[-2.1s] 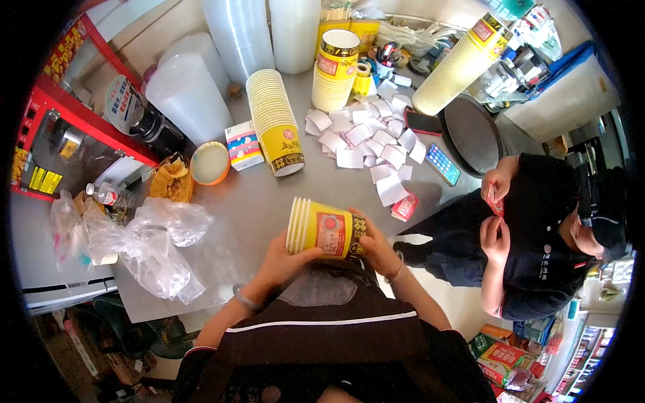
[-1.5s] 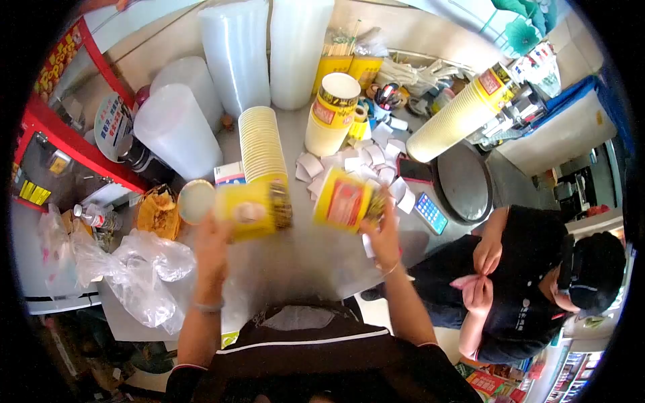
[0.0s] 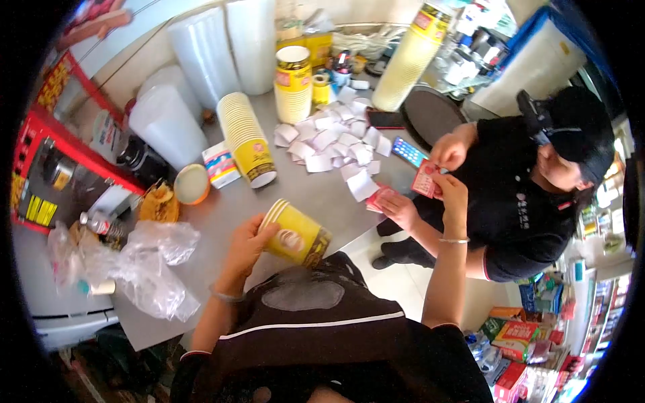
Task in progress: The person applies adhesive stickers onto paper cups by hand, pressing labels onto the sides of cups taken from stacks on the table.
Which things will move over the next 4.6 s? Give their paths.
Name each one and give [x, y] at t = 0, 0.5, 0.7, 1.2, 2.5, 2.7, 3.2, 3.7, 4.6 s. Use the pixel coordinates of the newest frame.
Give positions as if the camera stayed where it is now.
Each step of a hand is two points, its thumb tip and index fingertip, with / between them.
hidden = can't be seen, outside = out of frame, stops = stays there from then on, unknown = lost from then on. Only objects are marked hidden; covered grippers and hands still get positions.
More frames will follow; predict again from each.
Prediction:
short stack of yellow paper cups: [295, 233] [300, 242] [296, 232] [291, 215] [284, 212] [284, 198] [231, 148] [253, 172] [303, 223]
yellow paper cup: [299, 235] [307, 245] [305, 237] [300, 219] [300, 215] [301, 203] [300, 39] [292, 67] [292, 67]
yellow paper cup: hidden hidden hidden hidden hidden hidden [233, 146] [254, 169] [305, 223]
red sticker label: [426, 179] [335, 192] [339, 186] [315, 212] [299, 221] [300, 210] [291, 42] [284, 76] [284, 76]
left hand: [275, 224]/[280, 222] [296, 265]/[298, 243] [285, 256]/[289, 238] [293, 240]/[295, 229] [275, 225]/[283, 218] [270, 218]/[281, 206] [210, 156]/[215, 149] [226, 155]/[236, 155] [276, 209]/[291, 211]
right hand: [435, 174]/[432, 181] [350, 186]/[338, 180] [350, 180]/[338, 175] [324, 200]/[319, 202] [315, 220]/[315, 193] [314, 207]/[310, 177] [306, 44]/[324, 11] [274, 181]/[271, 152] [407, 193]/[399, 194]

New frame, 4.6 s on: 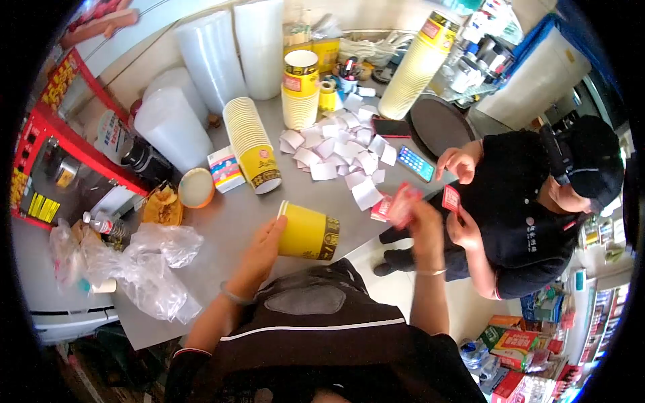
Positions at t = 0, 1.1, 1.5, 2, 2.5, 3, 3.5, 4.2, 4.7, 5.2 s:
short stack of yellow paper cups: [307, 233] [306, 242] [298, 222] [289, 196] [241, 159] [256, 186] [303, 230] [311, 251] stops
yellow paper cup: [309, 233] [311, 243] [309, 223] [302, 195] [303, 150] [297, 67] stops
red sticker label: [403, 206] [316, 241] [308, 227] [303, 201] [303, 155] [289, 79] stops
left hand: [280, 218]/[295, 220] [298, 245]/[295, 233] [290, 234]/[289, 223] [275, 208]/[285, 192] [222, 166]/[222, 154] [220, 178]/[227, 173] [281, 214]/[291, 214] [291, 239]/[299, 237] [300, 247]/[300, 234] [304, 251]/[301, 231]
right hand: [412, 205]/[403, 206] [325, 208]/[340, 185] [338, 210]/[325, 203] [313, 184]/[313, 164] [310, 145]/[322, 119] [291, 67]/[303, 40] [443, 171]/[440, 178] [328, 226]/[320, 224] [318, 232]/[316, 235] [311, 242]/[312, 224]

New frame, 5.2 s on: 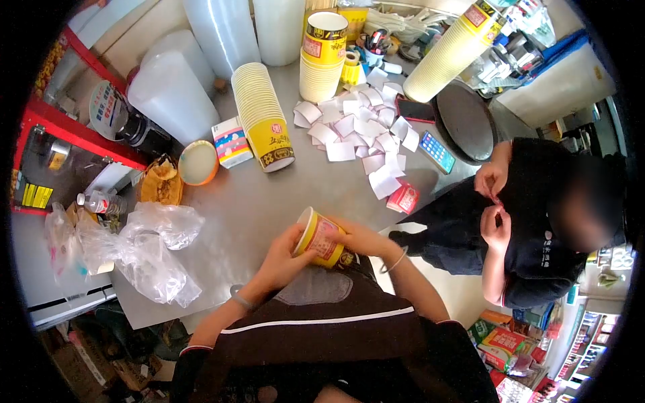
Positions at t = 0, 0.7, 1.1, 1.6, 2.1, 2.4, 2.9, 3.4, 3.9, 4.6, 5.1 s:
short stack of yellow paper cups: [324, 240] [331, 16] [326, 26] stops
long stack of yellow paper cups: [262, 117] [262, 117] [264, 120] [270, 121] [282, 103] stops
short stack of yellow paper cups: hidden hidden hidden hidden [296, 200] [291, 201] [295, 240] [318, 218] [318, 237] [318, 226] [315, 239]
yellow paper cup: hidden hidden hidden hidden hidden hidden hidden [323, 224] [324, 243] [328, 227] [327, 239]
red sticker label: [324, 239] [325, 24] [318, 36] stops
red sticker label: hidden hidden hidden hidden hidden hidden hidden hidden hidden [381, 220] [333, 237]
left hand: [319, 250]/[316, 226] [240, 172]/[238, 163] [246, 114]/[240, 113] [257, 120]/[250, 116] [280, 183]/[273, 178] [261, 163]/[271, 171] [267, 190]/[269, 197] [306, 191]/[305, 181] [317, 215]/[314, 212] [304, 241]/[305, 231] [304, 246]/[308, 241]
right hand: [327, 239]/[327, 216] [335, 4]/outside [284, 109]/[283, 99] [290, 124]/[290, 111] [304, 192]/[310, 170] [314, 202]/[313, 179] [317, 255]/[311, 231] [363, 221]/[325, 225] [454, 205]/[459, 201] [394, 219]/[389, 215] [344, 235]/[345, 234]

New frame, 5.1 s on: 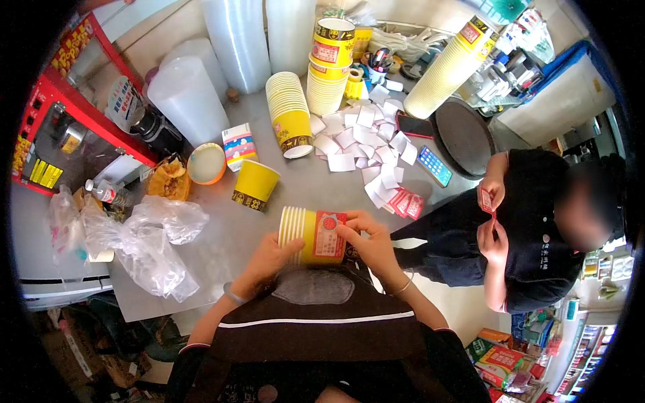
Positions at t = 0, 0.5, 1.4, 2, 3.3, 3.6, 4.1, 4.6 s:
short stack of yellow paper cups: [312, 236] [311, 228] [322, 223] [261, 181] [310, 215] [312, 219] [306, 216] [305, 240]
yellow paper cup: [324, 237] [326, 229] [342, 226] [383, 69] [331, 49] stops
yellow paper cup: hidden hidden hidden [268, 181] [316, 218] [319, 219] [316, 214] [316, 237]
red sticker label: [330, 234] [331, 229] [338, 231] [371, 70] [318, 56] stops
red sticker label: hidden hidden hidden hidden [460, 176] [456, 183] [356, 208] [325, 235]
left hand: [302, 241]/[306, 238] [314, 251]/[311, 237] [309, 246]/[312, 224] [243, 178]/[242, 165] [292, 214]/[291, 201] [298, 223]/[296, 202] [292, 219]/[299, 204] [294, 221]/[305, 221]
right hand: [340, 230]/[341, 231] [338, 230]/[347, 218] [352, 247]/[372, 196] [389, 89]/[436, 54] [477, 174]/[476, 183] [466, 185]/[461, 190] [373, 206]/[357, 187] [338, 229]/[337, 234]

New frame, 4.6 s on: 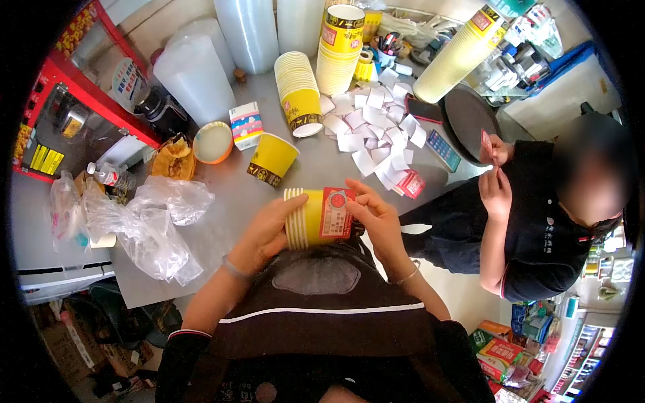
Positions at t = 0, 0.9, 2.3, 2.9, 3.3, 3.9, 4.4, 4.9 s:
short stack of yellow paper cups: [316, 217] [316, 212] [239, 148] [262, 151] [317, 177] [322, 186] [331, 182] [336, 174]
yellow paper cup: [328, 215] [327, 214] [346, 9] [344, 28] stops
yellow paper cup: hidden hidden [243, 143] [269, 148] [325, 176] [329, 186] [340, 181] [344, 174]
red sticker label: [337, 213] [331, 211] [335, 11] [331, 33] stops
red sticker label: hidden hidden hidden hidden [465, 168] [438, 205] [398, 174] [387, 185]
left hand: [305, 197]/[317, 197] [321, 217]/[324, 199] [213, 156]/[219, 147] [231, 157]/[239, 150] [302, 183]/[303, 165] [304, 197]/[308, 182] [316, 229]/[317, 200] [331, 200]/[336, 183]
right hand: [351, 206]/[350, 211] [326, 228]/[329, 191] [345, 2]/outside [396, 135]/[404, 121] [477, 164]/[483, 168] [456, 200]/[452, 197] [419, 163]/[393, 148] [412, 176]/[399, 173]

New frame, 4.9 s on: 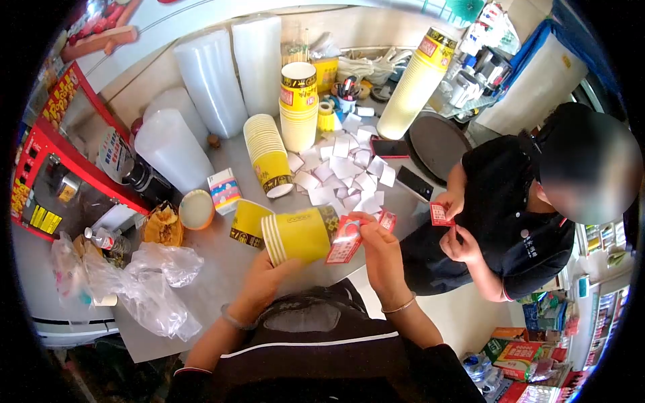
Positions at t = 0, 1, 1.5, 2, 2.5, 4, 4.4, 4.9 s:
short stack of yellow paper cups: [299, 236] [301, 250] [299, 244] [310, 212] [237, 169] [305, 245] [288, 243] [296, 262]
yellow paper cup: [306, 235] [313, 250] [309, 241] [320, 214] [272, 170] [297, 84] stops
red sticker label: [345, 240] [316, 257] [301, 236] [315, 227] [263, 179] [287, 95] stops
red sticker label: hidden hidden hidden hidden hidden [411, 214] [343, 244] [305, 259]
left hand: [298, 260]/[302, 243] [307, 267]/[304, 251] [280, 235]/[290, 229] [300, 238]/[305, 219] [243, 188]/[238, 169] [293, 253]/[295, 235] [287, 268]/[293, 239] [275, 247]/[292, 248]
right hand: [366, 227]/[354, 226] [322, 243]/[334, 228] [300, 293]/[290, 261] [336, 243]/[348, 187] [286, 175]/[301, 133] [424, 207]/[417, 204] [359, 230]/[333, 214] [314, 246]/[310, 250]

